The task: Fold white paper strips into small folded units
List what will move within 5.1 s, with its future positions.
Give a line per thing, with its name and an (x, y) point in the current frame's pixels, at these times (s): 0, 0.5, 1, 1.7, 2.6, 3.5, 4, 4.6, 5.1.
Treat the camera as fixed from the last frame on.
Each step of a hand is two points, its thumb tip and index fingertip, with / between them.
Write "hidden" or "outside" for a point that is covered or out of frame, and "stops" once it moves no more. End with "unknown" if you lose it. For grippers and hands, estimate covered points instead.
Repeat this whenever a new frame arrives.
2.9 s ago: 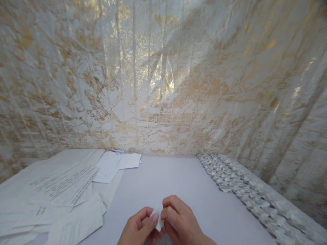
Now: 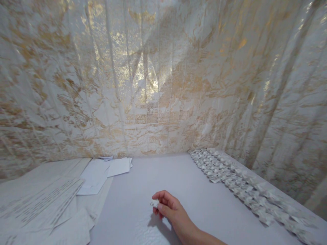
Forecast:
small folded white paper boat: (155, 203) (154, 205) (153, 208) (153, 214) (151, 213) (153, 215) (151, 212) stops
right hand: (153, 206)/(152, 201) (152, 212)/(155, 204) (151, 212)/(153, 208) (152, 217)/(149, 217) (150, 219)/(144, 225) (155, 213)/(150, 214) (153, 215)/(153, 211) (153, 210)/(154, 211) (149, 214)/(151, 214)

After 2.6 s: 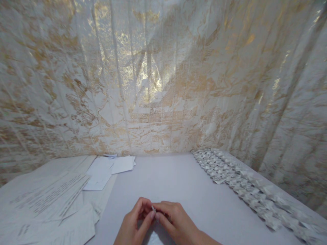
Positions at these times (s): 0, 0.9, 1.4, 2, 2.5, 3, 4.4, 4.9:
left hand: (156, 209)/(155, 214) (154, 212)/(157, 215) (153, 210)/(150, 210) (155, 207)/(156, 214) (154, 209)/(151, 221) (156, 211)/(154, 210) (160, 214)/(154, 225) (160, 219)/(154, 225)
right hand: (153, 216)/(147, 222) (158, 211)/(153, 211) (156, 212)/(156, 208) (156, 207)/(156, 209) (152, 211)/(154, 211) (153, 210)/(155, 212) (153, 210)/(158, 213) (155, 205)/(161, 213)

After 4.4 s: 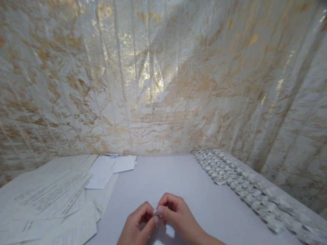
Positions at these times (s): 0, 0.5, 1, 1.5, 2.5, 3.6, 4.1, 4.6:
small folded white paper boat: (157, 213) (160, 214) (156, 206) (157, 215) (157, 213) (157, 221) (157, 213) (156, 212)
left hand: (161, 213)/(156, 224) (161, 219)/(155, 224) (154, 210)/(155, 211) (156, 209)/(155, 214) (158, 209)/(157, 220) (164, 225)/(161, 228) (160, 214)/(158, 220) (156, 208)/(154, 214)
right hand: (155, 209)/(159, 213) (156, 204)/(162, 212) (157, 209)/(159, 207) (155, 213)/(161, 208) (165, 216)/(158, 219) (152, 226)/(155, 214) (156, 209)/(158, 207) (158, 213)/(158, 213)

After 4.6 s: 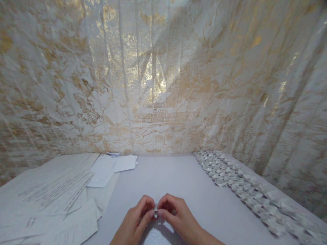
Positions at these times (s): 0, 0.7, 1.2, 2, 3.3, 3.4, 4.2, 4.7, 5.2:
small folded white paper boat: (156, 212) (153, 205) (155, 202) (155, 211) (158, 209) (157, 209) (156, 210) (157, 208) (158, 211)
left hand: (156, 207)/(154, 214) (149, 202)/(149, 209) (149, 201)/(150, 210) (158, 211)/(157, 225) (152, 209)/(153, 207) (153, 212)/(153, 209) (151, 209)/(152, 209) (153, 205)/(152, 209) (155, 216)/(155, 211)
right hand: (158, 212)/(158, 213) (161, 200)/(163, 206) (161, 195)/(164, 202) (156, 209)/(160, 216) (164, 204)/(159, 199) (164, 205)/(159, 200) (165, 214)/(156, 203) (163, 211)/(157, 200) (165, 212)/(158, 200)

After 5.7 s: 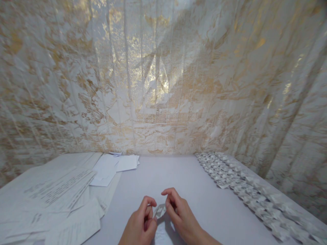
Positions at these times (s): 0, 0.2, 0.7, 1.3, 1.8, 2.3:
right hand: (166, 205)/(161, 198) (166, 215)/(159, 201) (167, 216)/(158, 202) (165, 217)/(159, 210) (166, 218)/(161, 213) (160, 213)/(158, 214)

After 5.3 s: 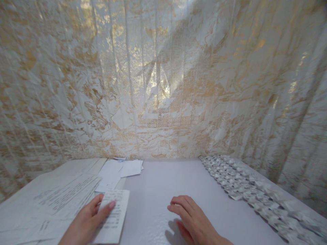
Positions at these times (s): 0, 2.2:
printed white paper sheet: (110, 216) (169, 218)
left hand: (124, 198)/(122, 199) (163, 242)/(173, 231)
right hand: (181, 222)/(167, 213) (177, 207)/(172, 207)

